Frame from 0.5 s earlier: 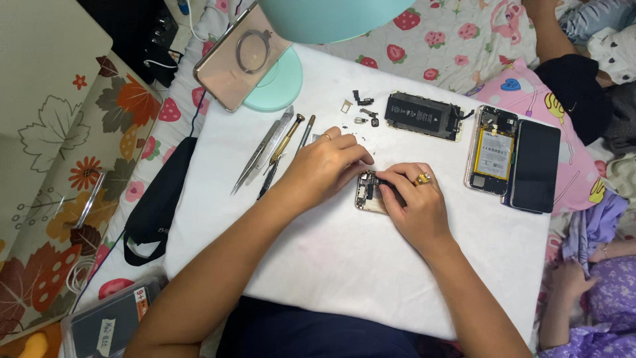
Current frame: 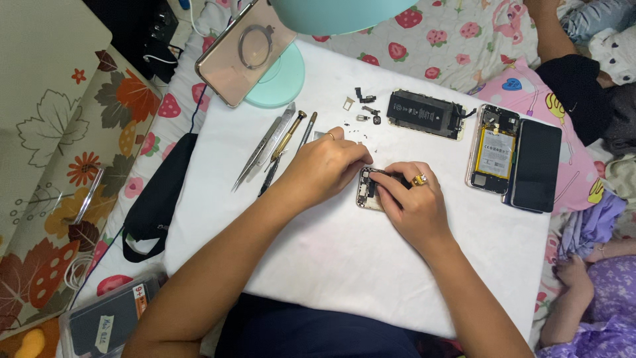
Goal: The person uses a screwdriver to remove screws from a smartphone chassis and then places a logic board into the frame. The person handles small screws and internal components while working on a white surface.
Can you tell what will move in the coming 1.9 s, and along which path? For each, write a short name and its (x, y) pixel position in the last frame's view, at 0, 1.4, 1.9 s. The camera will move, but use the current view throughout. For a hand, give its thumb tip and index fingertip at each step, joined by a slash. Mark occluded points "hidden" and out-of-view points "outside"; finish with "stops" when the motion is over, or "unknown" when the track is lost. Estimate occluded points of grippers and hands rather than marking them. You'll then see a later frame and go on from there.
left hand: (360, 166)/(363, 166) (362, 182)/(359, 173) (361, 181)/(359, 174)

